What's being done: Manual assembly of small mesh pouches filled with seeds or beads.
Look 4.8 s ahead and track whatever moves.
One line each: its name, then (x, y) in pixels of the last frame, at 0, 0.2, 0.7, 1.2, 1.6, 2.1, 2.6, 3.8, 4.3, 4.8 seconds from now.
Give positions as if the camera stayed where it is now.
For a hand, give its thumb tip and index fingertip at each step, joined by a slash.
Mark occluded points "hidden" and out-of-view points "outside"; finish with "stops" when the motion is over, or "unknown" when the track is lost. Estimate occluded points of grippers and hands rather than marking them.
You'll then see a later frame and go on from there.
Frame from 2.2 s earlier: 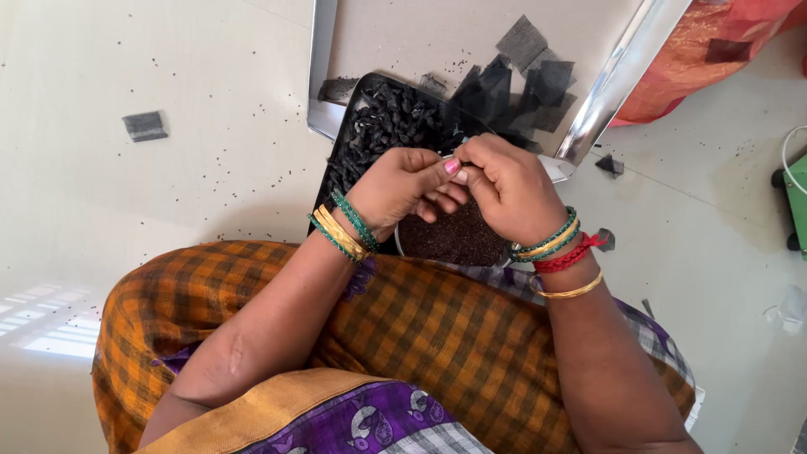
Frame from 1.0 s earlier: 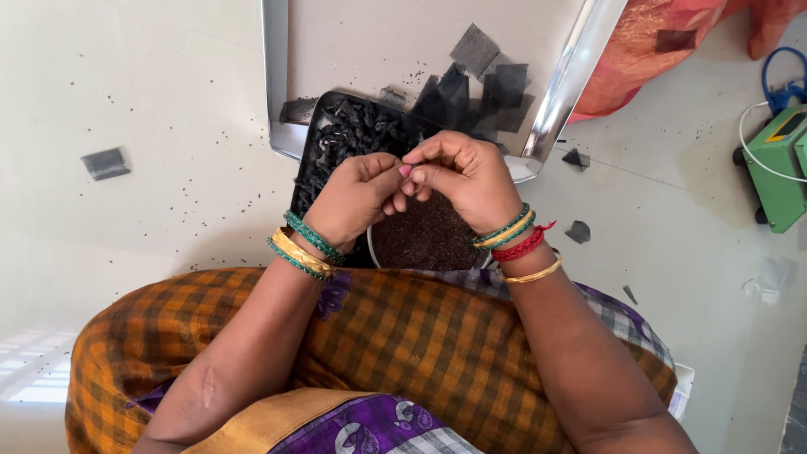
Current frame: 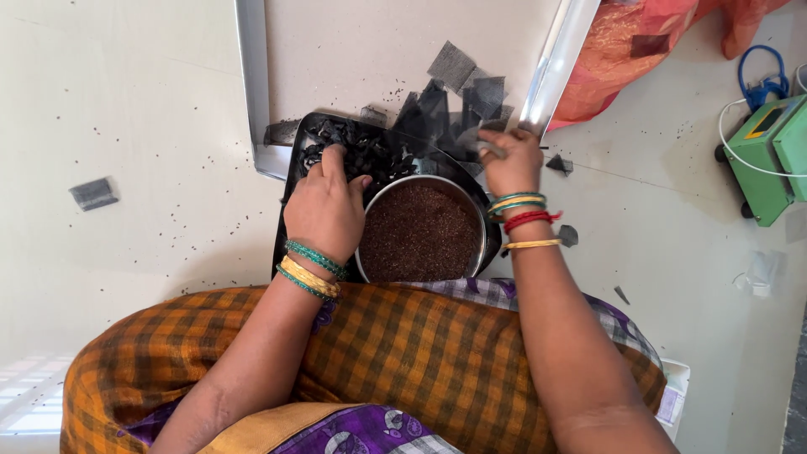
black mesh square: hidden (482, 135) (427, 165) (399, 171) (393, 179) (390, 163) (392, 174) (401, 196) stops
left hand: (365, 175)/(339, 153) (367, 187)/(353, 161) (397, 188)/(401, 154) (388, 177)/(385, 173) (387, 181)/(375, 160) (372, 167)/(373, 163) (373, 182)/(375, 175) (380, 197)/(385, 192) (380, 192)/(386, 185) (391, 198)/(390, 187)
right hand: (482, 153)/(486, 135) (471, 157)/(479, 134) (446, 167)/(449, 160) (418, 164)/(409, 168) (408, 175)/(407, 168) (400, 235)/(409, 227) (406, 262)/(409, 261) (424, 234)/(431, 234) (412, 224)/(425, 177) (402, 198)/(402, 193)

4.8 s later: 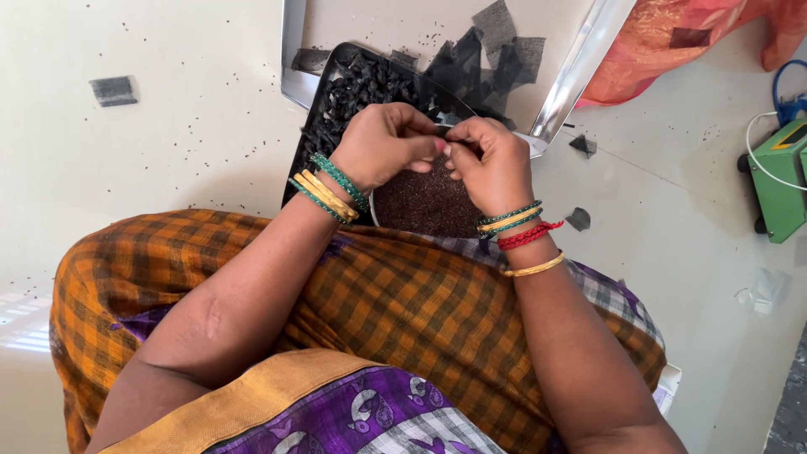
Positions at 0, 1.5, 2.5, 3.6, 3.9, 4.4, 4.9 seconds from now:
black mesh square: (445, 139) (449, 150) (437, 150) (441, 130) (443, 148) (444, 137) (434, 152)
left hand: (436, 144)/(435, 134) (430, 155)/(428, 145) (430, 150)/(427, 139) (430, 131)/(433, 144) (440, 150)/(438, 162) (431, 141)/(431, 150) (428, 152)/(424, 158)
right hand: (447, 147)/(448, 141) (431, 171)/(430, 134) (436, 165)/(444, 156) (462, 129)/(457, 104) (450, 151)/(445, 140) (459, 138)/(452, 130) (443, 158)/(433, 138)

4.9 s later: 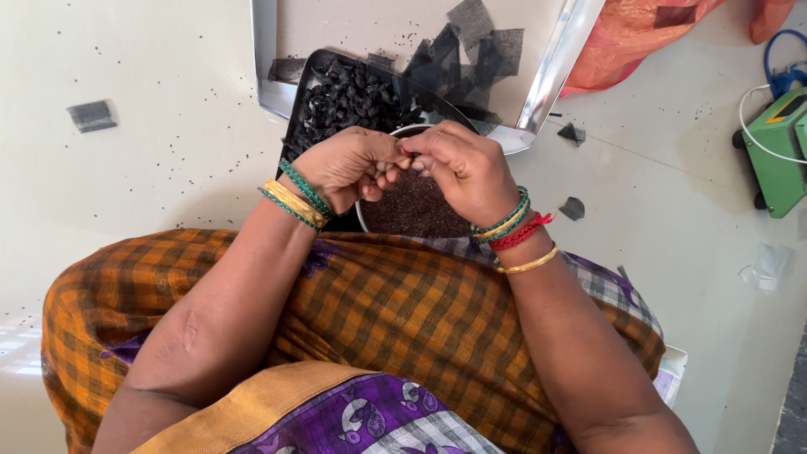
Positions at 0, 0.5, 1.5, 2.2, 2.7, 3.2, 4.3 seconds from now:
black mesh square: (409, 154) (422, 145) (415, 140) hidden hidden hidden hidden
black mesh square: hidden hidden hidden hidden (477, 114) (420, 147) (401, 152)
left hand: (404, 153)/(401, 160) (419, 147)/(418, 158) (412, 141)/(413, 163) (365, 124)/(357, 134) (399, 128)/(386, 121) (420, 145)/(422, 137) (394, 147)/(404, 137)
right hand: (417, 159)/(404, 140) (425, 138)/(430, 144) (423, 137)/(422, 143) (500, 99)/(466, 135) (489, 113)/(489, 106) (438, 142)/(445, 115) (406, 141)/(410, 139)

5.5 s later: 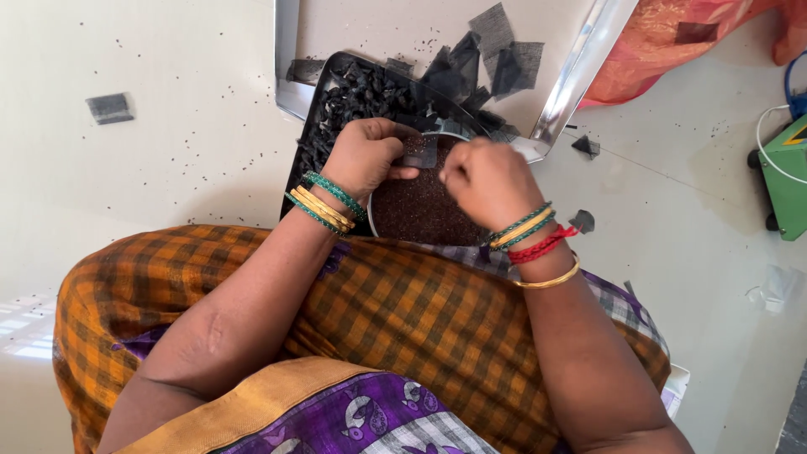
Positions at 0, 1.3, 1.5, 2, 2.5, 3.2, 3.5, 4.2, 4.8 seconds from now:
black mesh square: (420, 153) (435, 153) (436, 147) (430, 138) (437, 154) (439, 148) (436, 148) (419, 129) (427, 158)
left hand: (402, 148)/(419, 137) (412, 147)/(418, 137) (409, 140)/(418, 128) (421, 142)/(423, 134) (428, 169)/(437, 138) (436, 162)/(448, 156) (436, 155)/(451, 153) (408, 130)/(422, 127) (428, 161)/(432, 173)
right hand: (449, 172)/(449, 174) (456, 146)/(450, 140) (460, 150)/(445, 138) (437, 150)/(444, 146) (445, 163)/(435, 145) (445, 151)/(441, 140) (448, 149)/(445, 142) (426, 165)/(421, 154) (439, 161)/(438, 154)

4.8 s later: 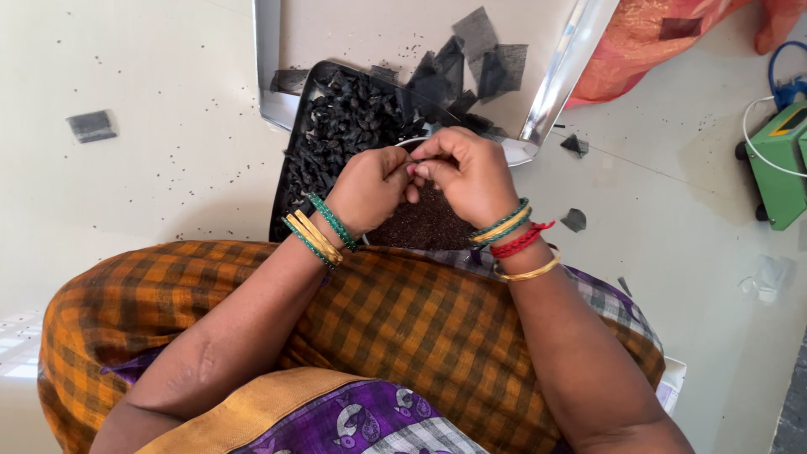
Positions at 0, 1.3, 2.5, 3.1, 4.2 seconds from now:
left hand: (412, 167)/(417, 178) (411, 159)/(409, 179) (408, 166)/(411, 183) (373, 142)/(369, 146) (391, 146)/(381, 138)
right hand: (423, 167)/(421, 160) (418, 162)/(412, 151) (419, 155)/(418, 162) (484, 106)/(465, 135) (505, 143)/(502, 137)

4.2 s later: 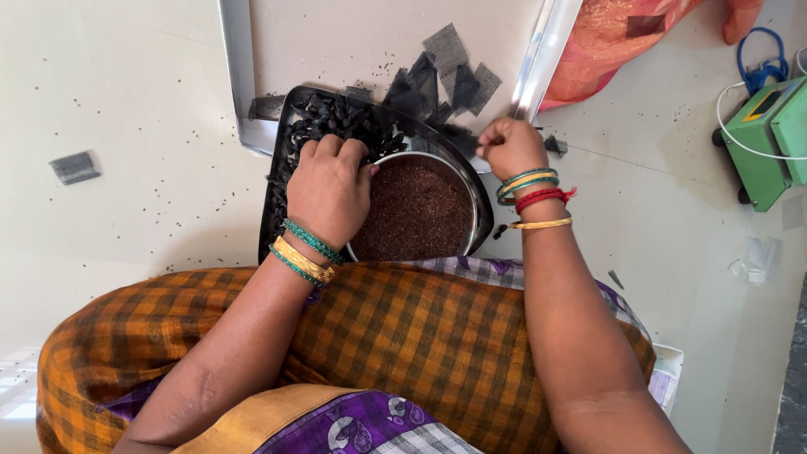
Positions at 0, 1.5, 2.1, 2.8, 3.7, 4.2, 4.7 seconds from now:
left hand: (371, 166)/(362, 159) (376, 156)/(376, 151) (376, 163)/(381, 158) (382, 166)/(389, 161) (371, 162)/(384, 156) (377, 168)/(387, 162) (396, 170)/(390, 161)
right hand: (485, 151)/(482, 146) (387, 236)/(391, 222) (395, 174)/(400, 174) (402, 204)/(380, 138) (418, 179)/(421, 179) (404, 202)/(382, 138) (406, 166)/(403, 161)

